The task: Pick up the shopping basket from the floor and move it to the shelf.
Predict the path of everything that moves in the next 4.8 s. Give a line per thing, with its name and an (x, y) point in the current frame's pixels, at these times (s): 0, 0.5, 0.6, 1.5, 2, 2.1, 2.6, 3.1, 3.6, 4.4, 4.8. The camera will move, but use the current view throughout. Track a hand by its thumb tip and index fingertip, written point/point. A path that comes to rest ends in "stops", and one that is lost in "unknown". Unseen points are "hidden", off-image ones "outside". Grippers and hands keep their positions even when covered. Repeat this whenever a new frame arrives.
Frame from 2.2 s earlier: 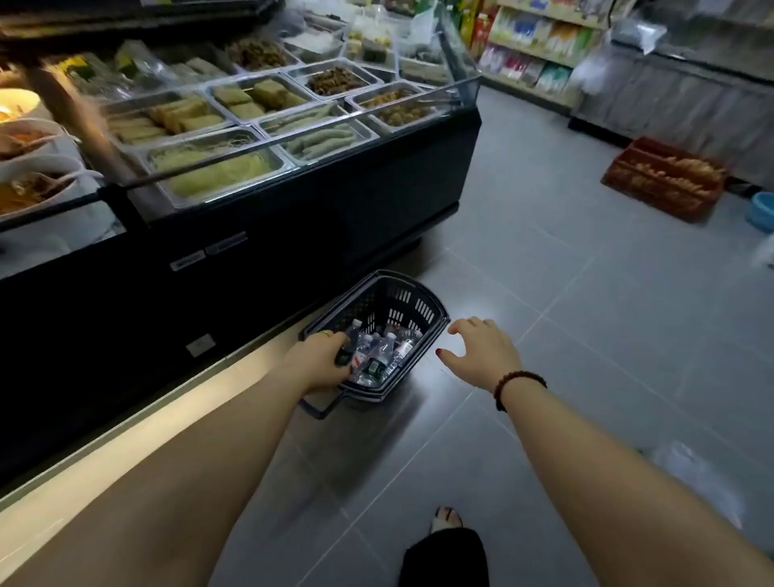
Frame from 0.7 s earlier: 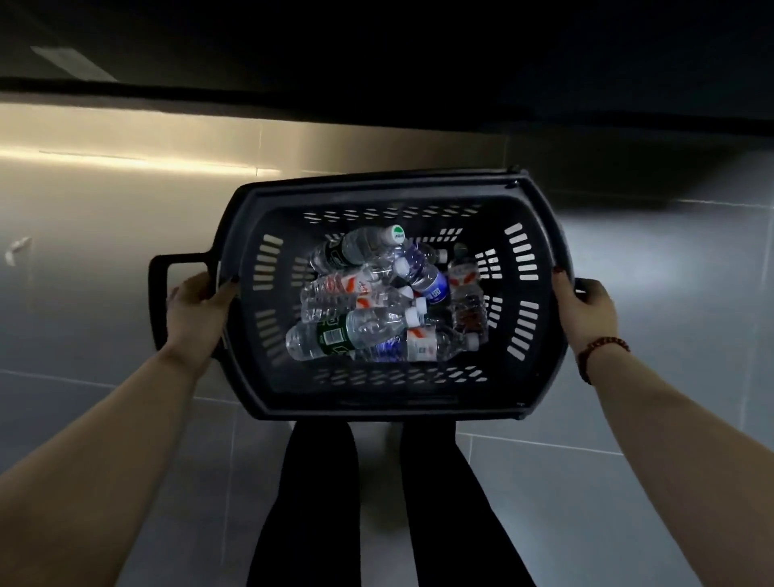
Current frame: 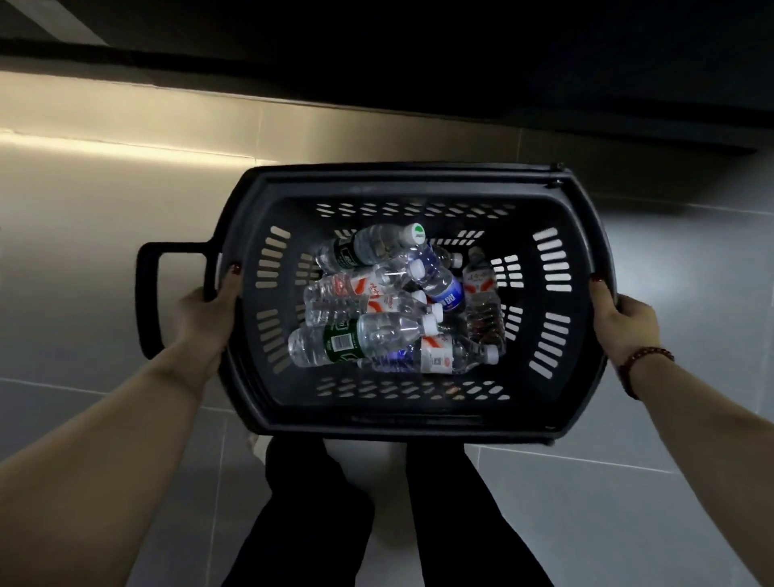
black plastic shopping basket: (411, 303) (330, 378) (269, 394) outside outside outside outside outside outside outside outside
green-label water bottle: (360, 338) (266, 445) (199, 480) outside outside outside outside outside outside outside outside
green-label water bottle: (369, 247) (261, 320) (190, 341) outside outside outside outside outside outside outside outside
red-and-white-label water bottle: (363, 307) (258, 405) (184, 436) hidden hidden hidden outside outside hidden hidden outside
red-and-white-label water bottle: (360, 286) (252, 376) (182, 404) outside outside outside outside outside outside outside outside
left hand: (236, 261)/(243, 292) (32, 387)/(84, 423) outside outside outside outside outside outside outside outside outside
right hand: (592, 277)/(582, 313) (550, 258)/(560, 315) (482, 254)/(503, 316) outside outside outside outside outside outside outside outside

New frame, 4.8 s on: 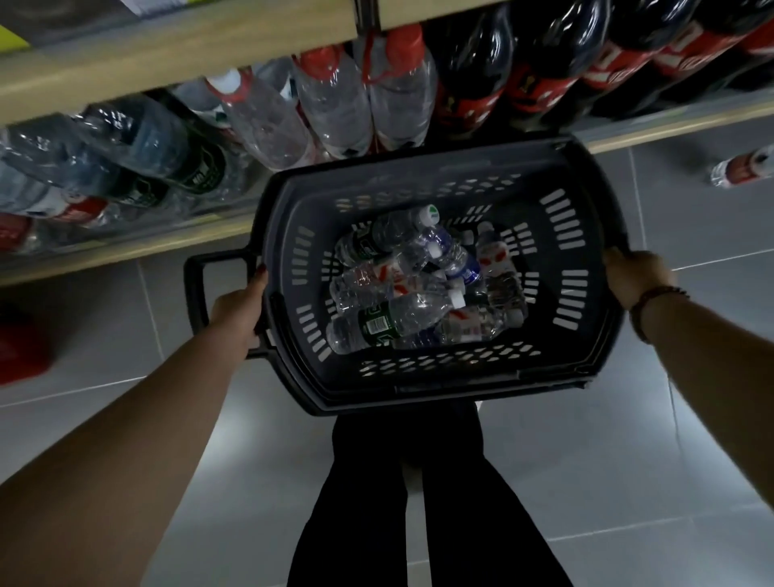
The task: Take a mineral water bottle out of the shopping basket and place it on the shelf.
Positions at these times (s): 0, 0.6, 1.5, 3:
green-label water bottle: (392, 318) (390, 325) (419, 305) (615, 345)
green-label water bottle: (386, 235) (383, 238) (395, 237) (363, 282)
left hand: (268, 260)/(273, 298) (350, 260)/(346, 250) (414, 254)/(394, 216) (367, 148)/(391, 165)
right hand: (606, 246)/(606, 267) (439, 293)/(448, 308) (417, 287)/(442, 285) (614, 208)/(552, 235)

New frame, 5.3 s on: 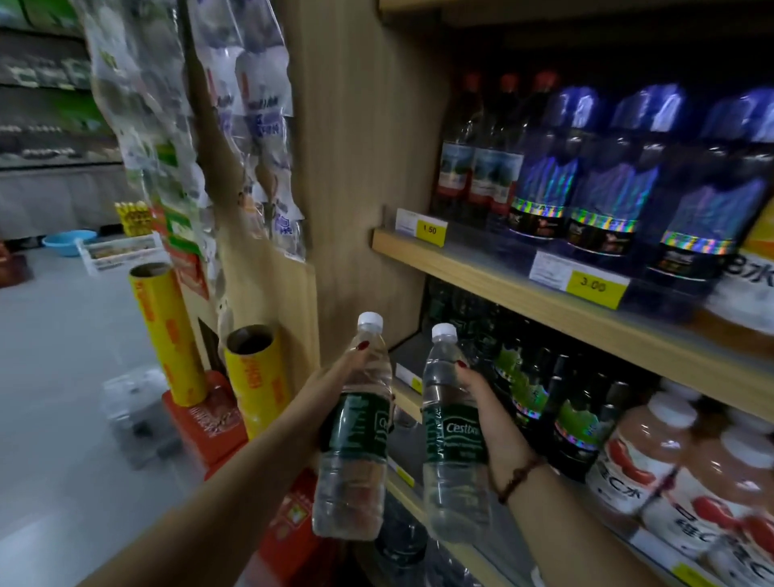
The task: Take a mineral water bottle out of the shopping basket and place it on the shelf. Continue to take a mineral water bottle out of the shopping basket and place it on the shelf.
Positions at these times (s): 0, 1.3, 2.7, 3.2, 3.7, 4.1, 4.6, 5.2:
green-label water bottle: (452, 433) (400, 308) stops
green-label water bottle: (357, 430) (325, 379) (383, 351) (418, 333) (437, 322) (425, 325) (429, 327) (430, 333)
left hand: (377, 354)/(374, 368) (344, 334)/(348, 349) (406, 318)/(416, 326) (405, 350)/(410, 345) (396, 371)/(407, 362) (395, 371)/(405, 367) (396, 375)/(404, 370) (446, 479)/(455, 453)
right hand: (446, 364)/(427, 389) (398, 294)/(410, 281) (378, 360)/(381, 367) (412, 344)/(424, 346) (425, 337)/(449, 323) (408, 344)/(439, 332) (409, 354)/(434, 345) (509, 529)/(548, 509)

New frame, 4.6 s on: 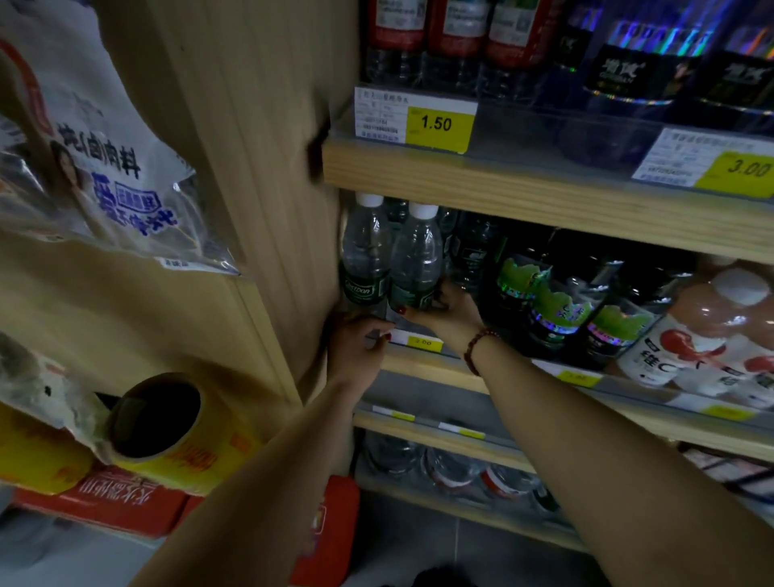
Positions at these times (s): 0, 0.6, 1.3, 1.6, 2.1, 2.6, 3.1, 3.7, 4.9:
green-label water bottle: (415, 266) (418, 292) stops
left hand: (382, 338)/(391, 328) (506, 436)/(498, 402) outside outside outside outside outside outside outside
right hand: (395, 309)/(413, 282) (611, 469)/(626, 422) outside outside outside outside outside outside outside

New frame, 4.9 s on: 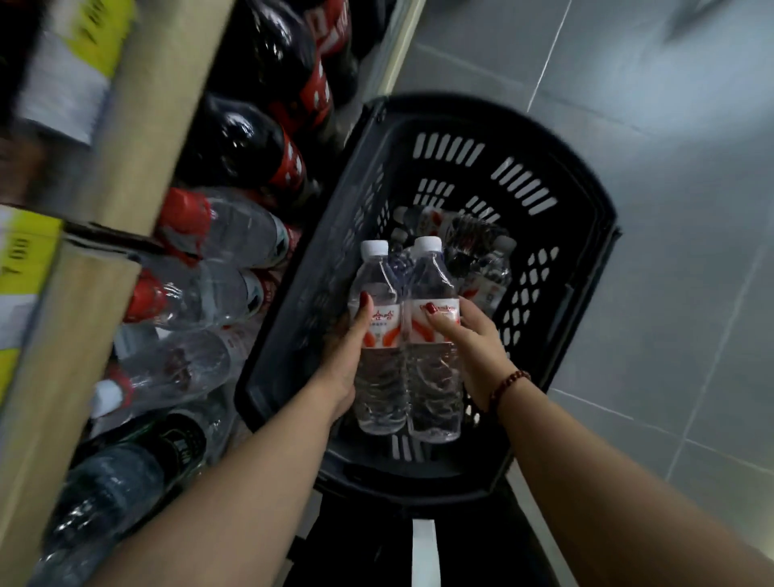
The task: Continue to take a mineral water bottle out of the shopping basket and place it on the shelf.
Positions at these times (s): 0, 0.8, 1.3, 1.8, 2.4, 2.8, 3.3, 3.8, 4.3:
red-and-white-label water bottle: (433, 341) hidden hidden hidden hidden hidden outside outside outside
red-and-white-label water bottle: (380, 339) hidden hidden hidden hidden hidden outside outside outside

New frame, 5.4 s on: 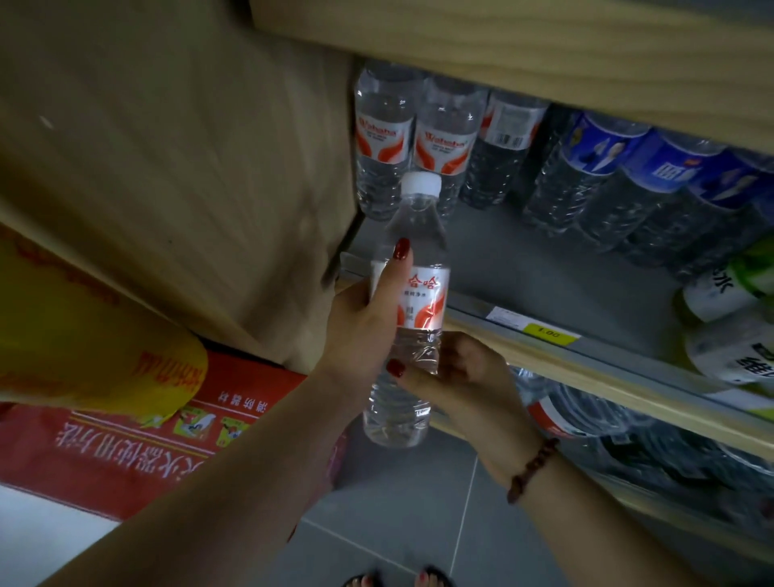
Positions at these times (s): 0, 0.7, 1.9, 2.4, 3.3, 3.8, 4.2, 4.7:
red-and-white-label water bottle: (408, 312) (549, 161) (502, 165) hidden hidden hidden hidden hidden
left hand: (417, 252)/(426, 262) (397, 283)/(382, 273) (403, 295)/(388, 260) (649, 576)/(652, 504) unknown
right hand: (395, 379)/(402, 339) (513, 204)/(520, 188) (496, 245)/(522, 225) outside unknown

